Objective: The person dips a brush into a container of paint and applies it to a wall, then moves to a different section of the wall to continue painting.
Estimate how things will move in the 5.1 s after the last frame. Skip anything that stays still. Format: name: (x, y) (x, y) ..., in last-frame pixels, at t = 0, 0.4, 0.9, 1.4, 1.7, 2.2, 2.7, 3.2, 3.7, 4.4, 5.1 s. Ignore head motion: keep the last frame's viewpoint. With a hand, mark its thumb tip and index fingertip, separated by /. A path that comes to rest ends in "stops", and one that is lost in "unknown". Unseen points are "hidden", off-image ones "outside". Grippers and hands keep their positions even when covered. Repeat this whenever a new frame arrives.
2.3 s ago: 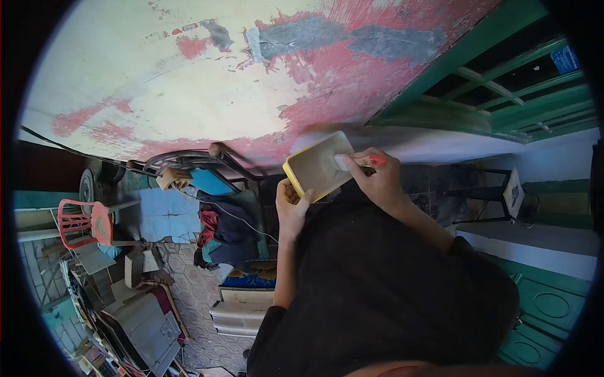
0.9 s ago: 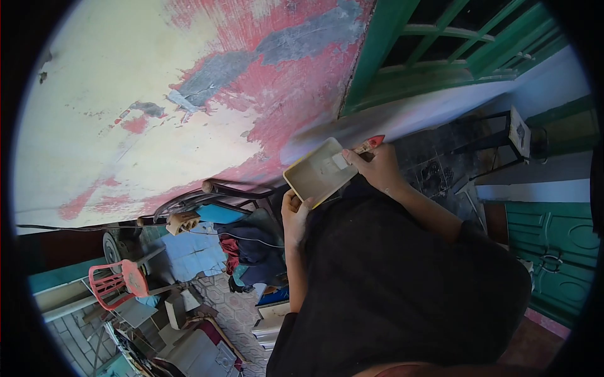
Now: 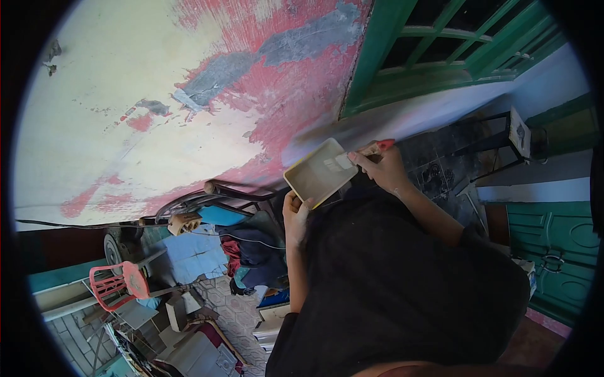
yellow rectangular paint container: (320, 173) (320, 174) (321, 174) (322, 175) (325, 173) (322, 173) (319, 177) (317, 182) (316, 184) (307, 191) (288, 198)
paintbrush with red-tipped handle: (359, 156) (354, 167) (361, 163) (360, 163) (370, 155) (371, 156) (364, 151) (359, 151) (353, 151) (327, 162) (359, 157)
left hand: (310, 199)/(304, 188) (310, 199)/(304, 189) (311, 200)/(305, 189) (312, 200)/(306, 190) (315, 197)/(312, 185) (307, 193)/(308, 183) (303, 196)/(302, 185) (302, 201)/(301, 192) (299, 202)/(300, 192) (294, 208)/(294, 196) (276, 218)/(276, 206)
right hand: (354, 154)/(356, 155) (351, 169)/(350, 162) (358, 158)/(357, 160) (355, 161)/(355, 161) (367, 152)/(365, 154) (378, 152)/(373, 153) (365, 151)/(363, 145) unknown

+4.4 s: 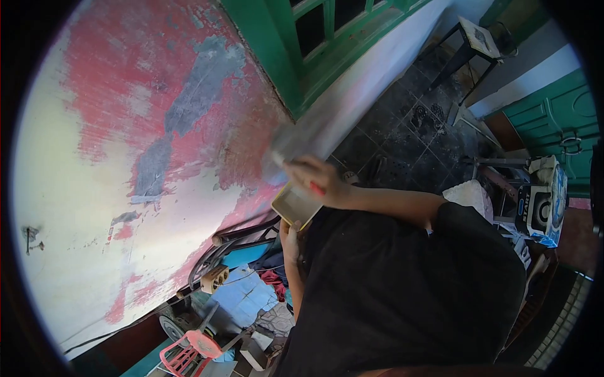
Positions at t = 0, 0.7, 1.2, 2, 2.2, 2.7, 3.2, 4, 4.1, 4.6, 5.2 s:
yellow rectangular paint container: (301, 201) (289, 215) (289, 218) (280, 231) (278, 234) (279, 236) (279, 233) (285, 221) stops
paintbrush with red-tipped handle: (296, 172) (325, 152) (301, 177) (308, 163) (288, 191) (278, 199) (309, 156) (289, 179) (307, 161) (308, 157) (308, 154)
left hand: (297, 222)/(293, 211) (285, 239)/(282, 227) (285, 241)/(281, 229) (278, 253)/(274, 241) (276, 257)/(272, 244) (277, 258)/(273, 245) (277, 256)/(272, 243) (281, 244)/(277, 230) stops
right hand: (295, 173)/(291, 160) (325, 158)/(319, 150) (304, 189)/(293, 183) (305, 173)/(297, 165) (294, 201)/(283, 196) (286, 205)/(271, 200) (312, 161)/(302, 155) (296, 186)/(284, 180) (307, 171)/(299, 161) (307, 165)/(300, 157) (307, 164)/(298, 157)

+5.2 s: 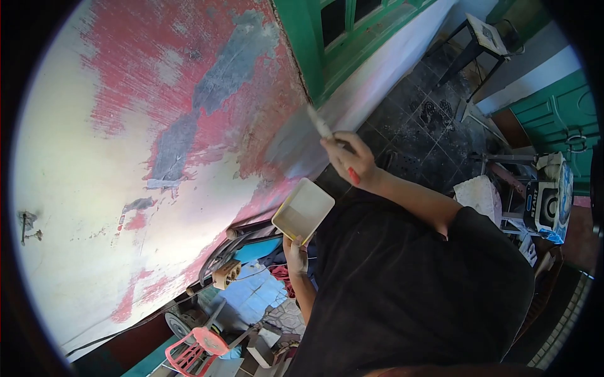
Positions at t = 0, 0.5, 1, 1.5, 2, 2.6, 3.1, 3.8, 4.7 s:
yellow rectangular paint container: (303, 211) (304, 210) (306, 206) (303, 206) (304, 204) (303, 203) (305, 201) (306, 198) (307, 190)
paintbrush with red-tipped handle: (332, 142) (289, 189) (308, 156) (323, 137) (315, 156) (314, 150) (303, 169) (341, 123) (262, 201)
left hand: (299, 235)/(295, 222) (299, 231)/(296, 219) (299, 230)/(297, 217) (298, 230)/(294, 218) (298, 229)/(294, 217) (296, 227)/(295, 216) stops
right hand: (331, 153)/(323, 145) (293, 200)/(281, 193) (307, 164)/(296, 153) (323, 144)/(314, 133) (317, 173)/(305, 164) (318, 159)/(306, 150) (310, 182)/(296, 176) (342, 131)/(334, 120) (271, 213)/(254, 210)

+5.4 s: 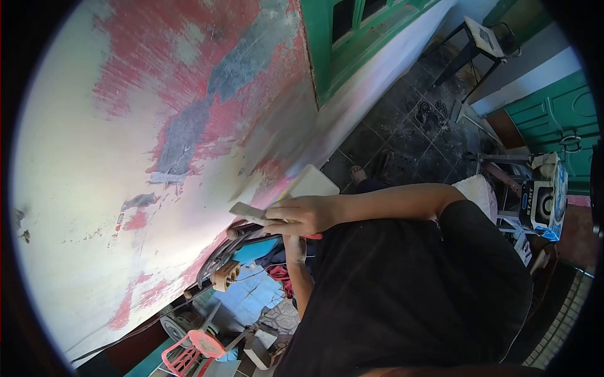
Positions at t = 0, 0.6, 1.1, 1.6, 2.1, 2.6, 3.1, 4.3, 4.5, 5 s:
yellow rectangular paint container: (306, 193) (299, 204) (293, 220) (297, 232) (299, 223) (300, 218) (301, 225) (309, 213) (310, 215) (305, 225)
paintbrush with red-tipped handle: (271, 221) (278, 211) (340, 136) (349, 150) (334, 159) (323, 164) (306, 187) (356, 132) (340, 139) (307, 164)
left hand: (298, 224)/(293, 211) (291, 232)/(287, 219) (293, 245)/(285, 232) (299, 258)/(294, 244) (300, 249)/(294, 236) (301, 243)/(294, 231) (305, 249)/(296, 236) (312, 238)/(302, 224) (312, 240)/(302, 227) (309, 249)/(300, 237)
right hand: (282, 230)/(268, 226) (287, 225)/(272, 224) (336, 138)/(332, 130) (343, 158)/(341, 151) (332, 164)/(331, 160) (327, 174)/(323, 168) (307, 193)/(304, 187) (367, 136)/(360, 139) (343, 143)/(336, 145) (316, 165)/(318, 172)

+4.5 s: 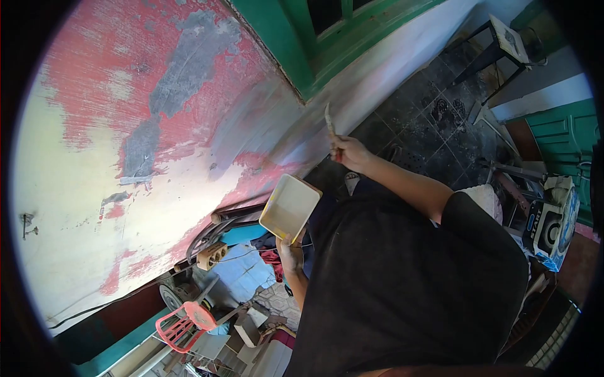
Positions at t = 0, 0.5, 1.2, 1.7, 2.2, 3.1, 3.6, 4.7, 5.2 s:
yellow rectangular paint container: (290, 208) (286, 218) (281, 225) (273, 229) (273, 228) (263, 249) (258, 256) (264, 251) (266, 252)
paintbrush with red-tipped handle: (332, 133) (296, 156) (298, 151) (289, 174) (352, 116) (352, 125) (251, 197) (309, 145) (286, 156)
left hand: (287, 234)/(283, 219) (285, 242)/(281, 228) (280, 249)/(275, 234) (271, 253)/(272, 239) (273, 251)/(269, 238) (264, 275)/(264, 258) (259, 283)/(255, 266) (263, 277)/(260, 260) (265, 279)/(260, 261)
right hand: (334, 137)/(327, 139) (304, 158)/(307, 165) (296, 157)/(300, 163) (292, 180)/(301, 185) (349, 122)/(351, 126) (342, 128)/(345, 137) (258, 200)/(268, 201) (306, 157)/(311, 163) (284, 168)/(292, 177)

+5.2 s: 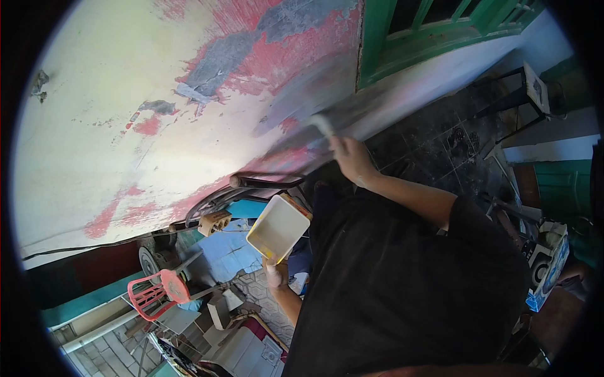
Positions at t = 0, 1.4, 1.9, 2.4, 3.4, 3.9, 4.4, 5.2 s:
yellow rectangular paint container: (278, 229) (292, 219) (296, 208) (301, 199) (308, 193) (311, 190) (312, 185) (352, 161)
paintbrush with red-tipped handle: (329, 135) (358, 115) (334, 119) (291, 144) (305, 113) (309, 104) (315, 102) (391, 107)
left hand: (273, 256)/(268, 237) (285, 246)/(283, 229) (286, 234)/(285, 217) (291, 225)/(291, 208) (296, 217)/(295, 200) (298, 214)/(297, 197) (300, 210)/(300, 193) (336, 179)/(336, 164)
right hand: (326, 145)/(329, 156) (358, 124)/(349, 137) (338, 131)/(333, 143) (299, 158)/(303, 171) (302, 120)/(300, 138) (305, 114)/(303, 135) (311, 111)/(308, 131) (395, 124)/(391, 136)

